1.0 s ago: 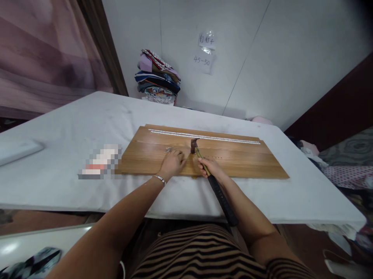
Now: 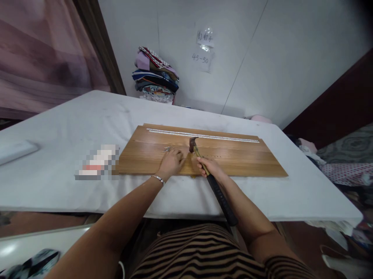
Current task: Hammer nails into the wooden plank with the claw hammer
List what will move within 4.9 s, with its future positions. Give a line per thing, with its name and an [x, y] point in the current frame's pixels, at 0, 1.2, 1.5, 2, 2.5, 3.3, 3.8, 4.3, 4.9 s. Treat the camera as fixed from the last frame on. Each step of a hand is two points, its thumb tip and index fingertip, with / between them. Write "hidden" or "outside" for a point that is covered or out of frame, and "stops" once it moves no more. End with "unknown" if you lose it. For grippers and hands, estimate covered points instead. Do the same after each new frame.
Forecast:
claw hammer with yellow and black handle: [211, 181] [211, 182] [211, 181] [212, 181] [212, 181] [199, 170] [159, 181] [162, 188] [162, 190]
left hand: [184, 159]/[183, 160] [184, 159]/[183, 161] [184, 159]/[183, 161] [184, 159]/[183, 161] [183, 159]/[182, 161] [190, 144]/[190, 152] [182, 142]/[179, 150] [189, 149]/[187, 157] [189, 149]/[187, 155]
right hand: [194, 157]/[199, 163] [194, 158]/[200, 163] [193, 157]/[200, 163] [194, 158]/[199, 163] [193, 157]/[200, 164] [191, 145]/[191, 151] [215, 149]/[212, 145] [234, 150]/[233, 150] [234, 150]/[233, 150]

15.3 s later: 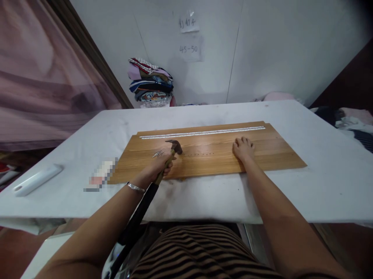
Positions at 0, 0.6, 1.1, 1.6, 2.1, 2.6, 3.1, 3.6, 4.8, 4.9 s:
claw hammer with yellow and black handle: [147, 198] [147, 199] [147, 199] [147, 197] [171, 169] [192, 177] [205, 183] [197, 185] stops
left hand: [173, 152]/[175, 158] [174, 152]/[175, 158] [174, 152]/[175, 158] [172, 150]/[173, 156] [172, 136]/[174, 139] [195, 141]/[198, 149] [182, 161]/[184, 160] [182, 161]/[184, 156] [181, 161]/[183, 161] [181, 161]/[183, 161]
right hand: [235, 143]/[234, 142] [235, 143]/[235, 143] [236, 143]/[235, 142] [236, 143]/[235, 142] [223, 140]/[223, 140] [181, 154]/[189, 157] [184, 162]/[192, 164] [175, 165]/[187, 166] stops

